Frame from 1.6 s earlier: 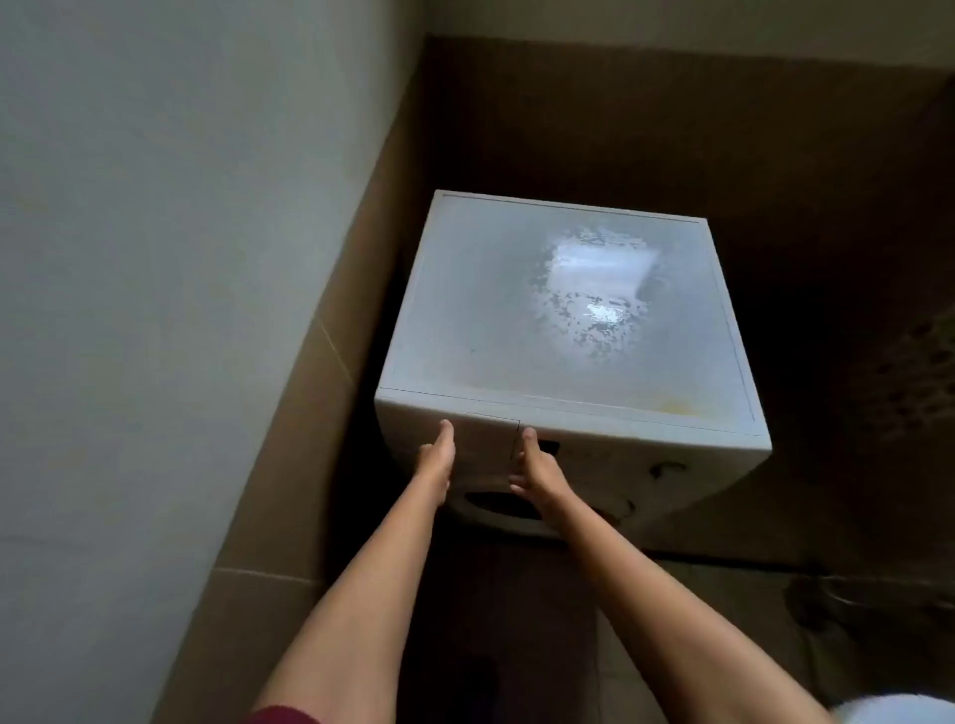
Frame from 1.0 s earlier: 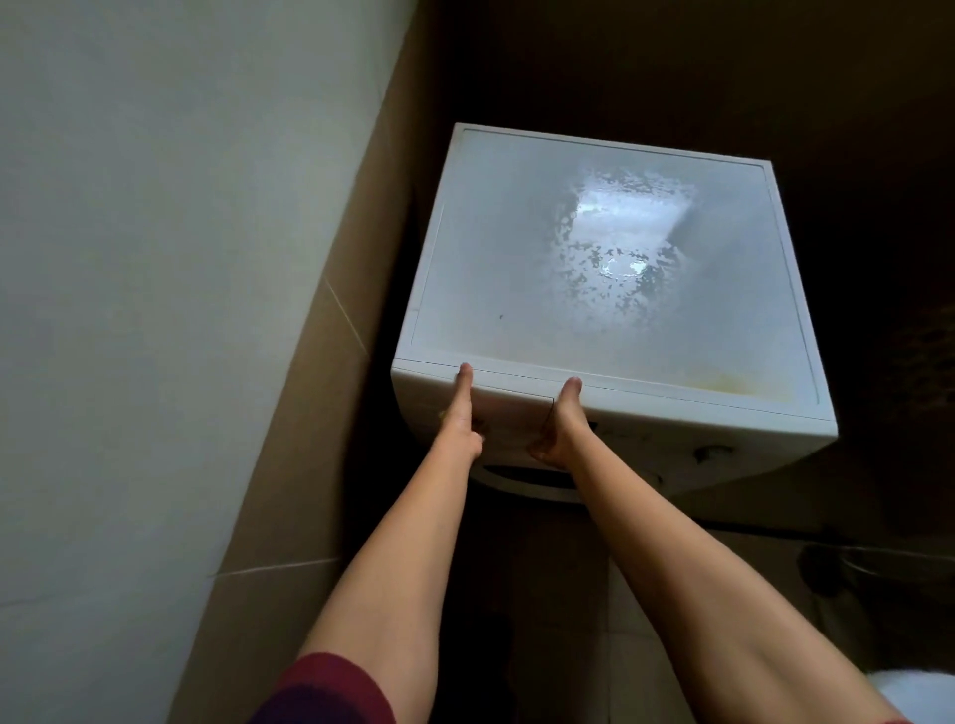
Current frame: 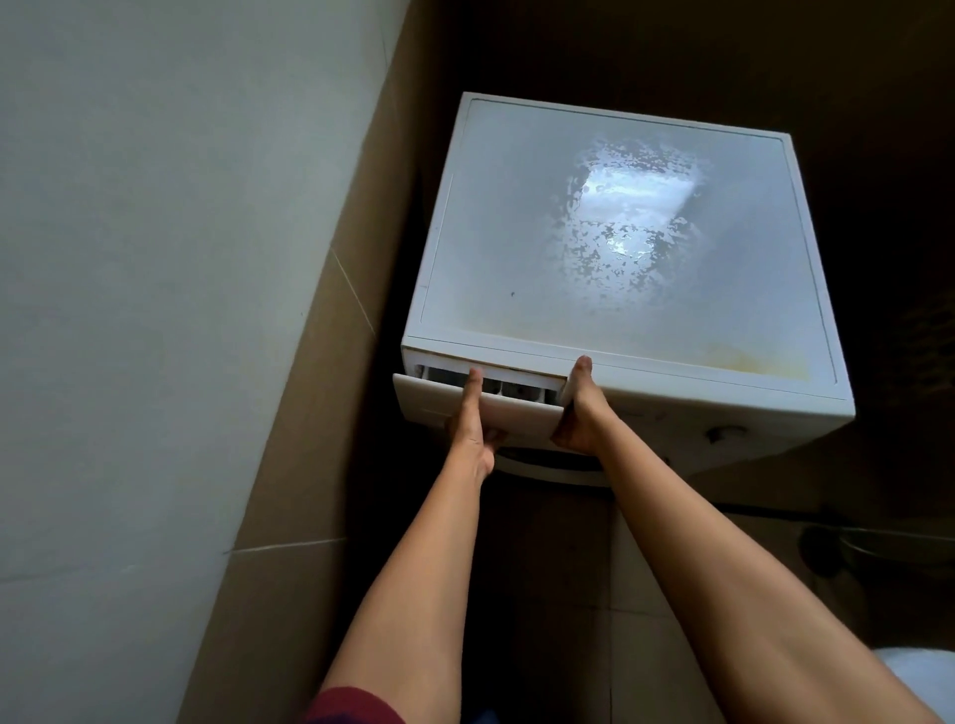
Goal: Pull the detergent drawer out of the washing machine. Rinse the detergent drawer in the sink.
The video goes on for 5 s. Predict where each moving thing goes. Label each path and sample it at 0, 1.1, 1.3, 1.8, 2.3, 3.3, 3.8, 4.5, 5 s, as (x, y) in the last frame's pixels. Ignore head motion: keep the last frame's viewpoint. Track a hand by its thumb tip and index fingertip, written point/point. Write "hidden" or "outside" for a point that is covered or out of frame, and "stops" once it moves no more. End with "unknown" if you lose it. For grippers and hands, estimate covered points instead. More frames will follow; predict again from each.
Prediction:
white detergent drawer with blue insert: (482, 402) (467, 436) (466, 438) (465, 439) (463, 439) (571, 563) (903, 722) outside hidden
left hand: (485, 362)/(481, 392) (462, 447)/(459, 469) (463, 444)/(461, 466) (476, 461)/(482, 472) (466, 472)/(479, 486) (546, 619)/(544, 611) outside/(798, 699) outside unknown
right hand: (582, 350)/(553, 396) (512, 441)/(492, 389) (488, 433)/(488, 393) (488, 433)/(486, 395) (488, 439)/(485, 400) (733, 561)/(743, 544) outside unknown

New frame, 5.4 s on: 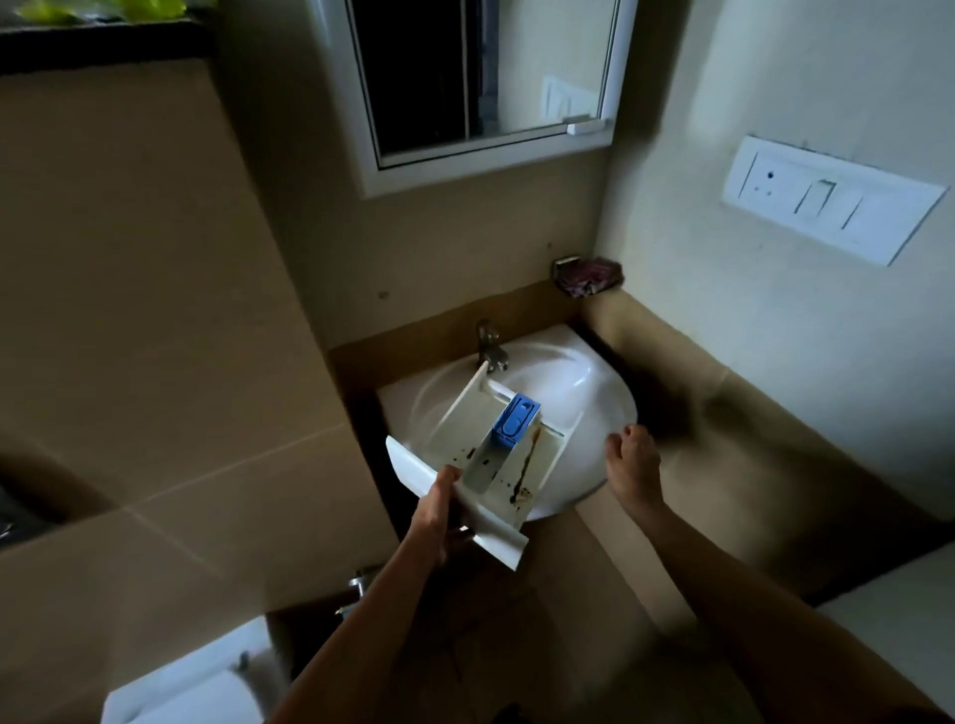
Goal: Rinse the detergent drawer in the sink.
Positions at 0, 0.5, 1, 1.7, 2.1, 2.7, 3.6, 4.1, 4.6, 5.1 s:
white detergent drawer with blue insert: (491, 457) (506, 429) (510, 416) (516, 414) (523, 415) stops
left hand: (461, 470)/(467, 493) (475, 414)/(464, 447) (478, 401)/(475, 435) (488, 388)/(475, 429) (496, 389)/(485, 431) (498, 398)/(483, 434) (491, 393)/(489, 428) (488, 394)/(489, 427) (496, 405)/(486, 425) (504, 389)/(497, 434)
right hand: (612, 437)/(619, 446) (580, 346)/(586, 347) (491, 333)/(495, 323) (497, 330)/(490, 328) (500, 328)/(491, 324) (503, 328)/(490, 324) (501, 397)/(498, 404) (501, 383)/(495, 379) (505, 388)/(498, 386) (518, 403)/(518, 406)

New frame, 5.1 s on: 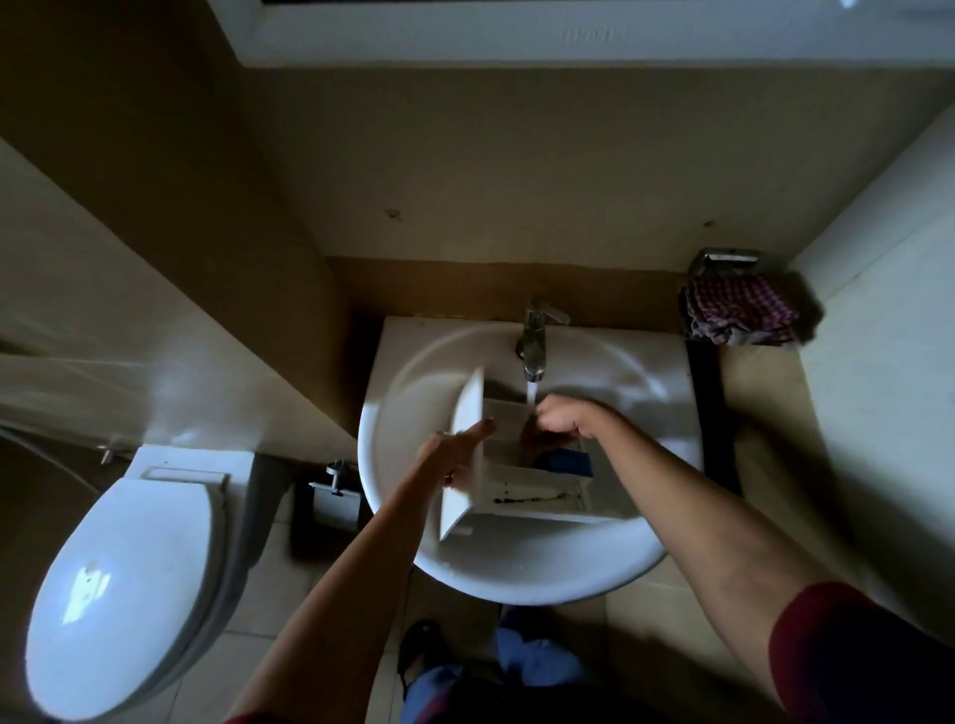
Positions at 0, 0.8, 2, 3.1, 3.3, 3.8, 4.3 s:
white detergent drawer with blue insert: (522, 464) (523, 464) (516, 465) (506, 460) stops
left hand: (501, 419)/(478, 456) (500, 417)/(476, 454) (493, 414)/(471, 452) (487, 424)/(450, 449) (486, 422)/(449, 444) stops
right hand: (529, 430)/(526, 435) (530, 449)/(520, 455) (534, 384)/(523, 380) (540, 392)/(530, 392) (523, 391)/(512, 390) (509, 467)/(498, 469) (525, 387)/(515, 383)

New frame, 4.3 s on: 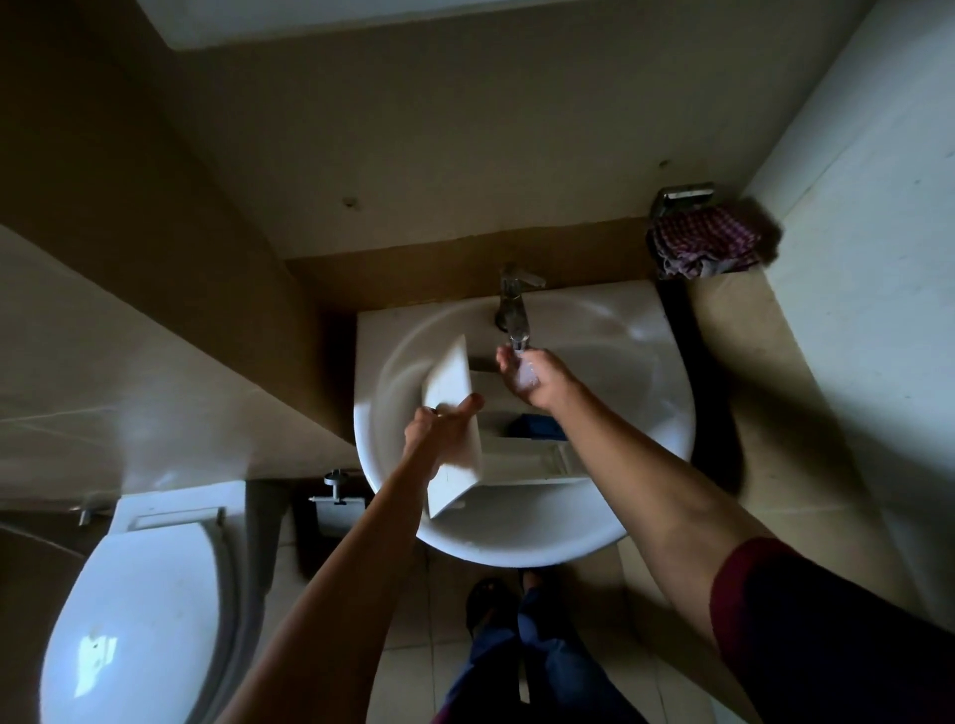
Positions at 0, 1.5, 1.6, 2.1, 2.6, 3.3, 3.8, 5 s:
white detergent drawer with blue insert: (504, 433) (524, 439) (524, 441) (516, 433) (512, 434) (521, 435) stops
left hand: (481, 390)/(448, 420) (489, 396)/(475, 439) (488, 395)/(475, 438) (488, 391)/(466, 439) (482, 393)/(459, 435) (489, 393)/(472, 442) (483, 396)/(469, 435) (482, 395)/(462, 439)
right hand: (512, 357)/(502, 354) (499, 388)/(492, 374) (499, 406)/(495, 382) (530, 407)/(543, 385) (471, 430)/(476, 426) (503, 388)/(501, 399) (490, 402)/(490, 408) (519, 354)/(510, 347)

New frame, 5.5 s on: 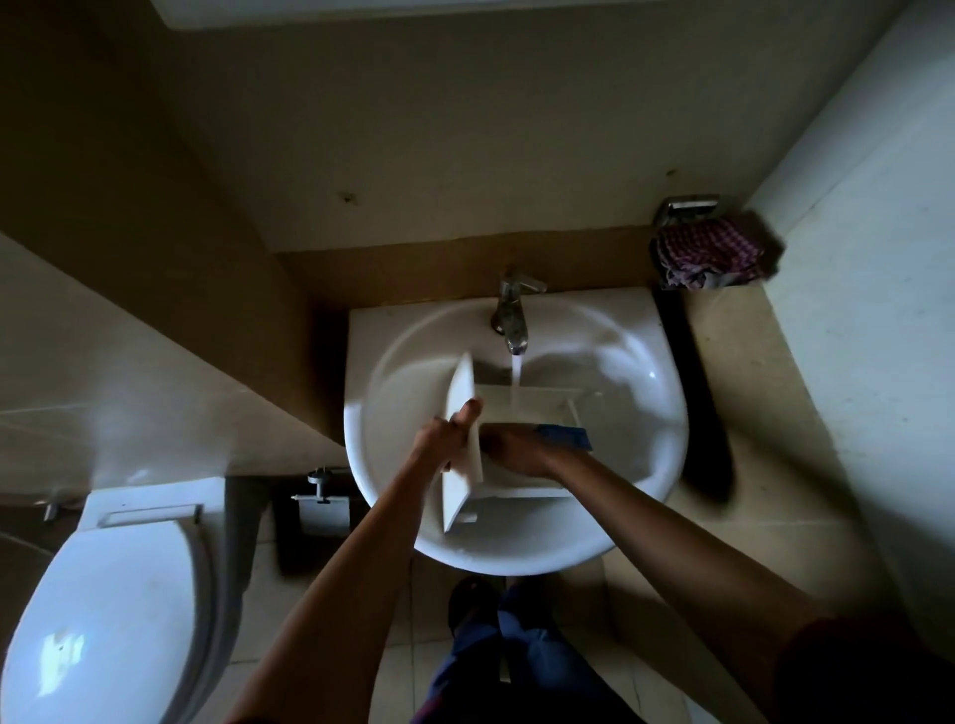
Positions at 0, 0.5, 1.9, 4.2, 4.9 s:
white detergent drawer with blue insert: (518, 442) (518, 443) (515, 440) (497, 437) (498, 436)
left hand: (478, 398)/(461, 441) (478, 399)/(459, 441) (472, 395)/(462, 442) (451, 411)/(446, 414) (466, 400)/(448, 424)
right hand: (476, 439)/(474, 449) (485, 422)/(489, 436) (527, 403)/(523, 404) (514, 367)/(511, 361) (517, 379)/(506, 382)

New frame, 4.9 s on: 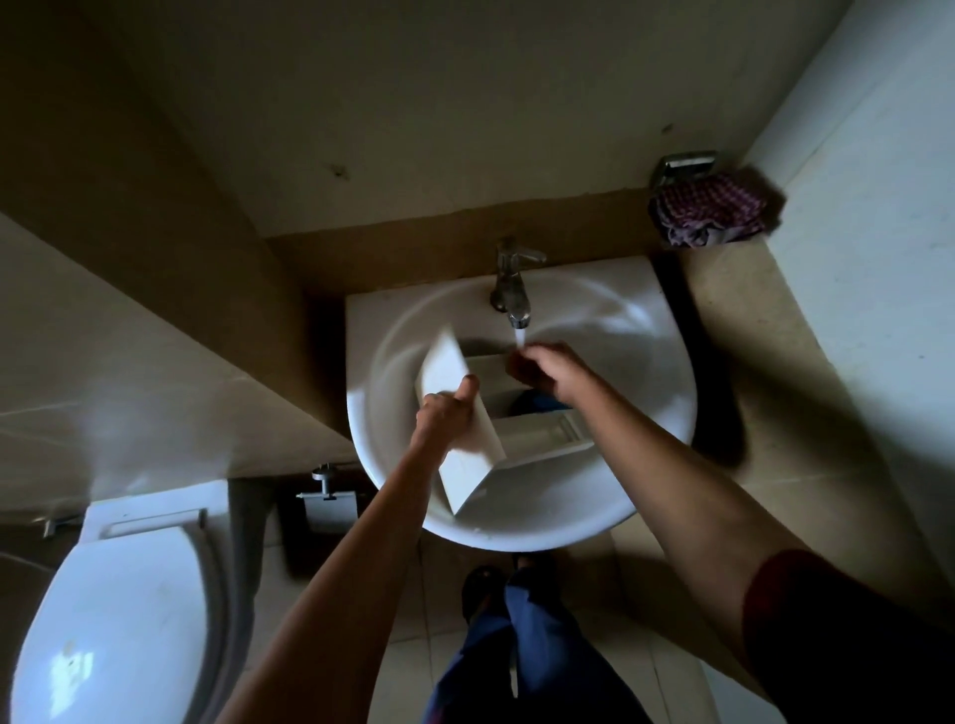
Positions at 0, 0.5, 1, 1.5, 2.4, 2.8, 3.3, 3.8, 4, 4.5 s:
white detergent drawer with blue insert: (506, 412) (509, 411) (511, 411) (518, 414) (532, 428) (522, 416) (517, 412) (513, 410) (513, 410) (539, 432)

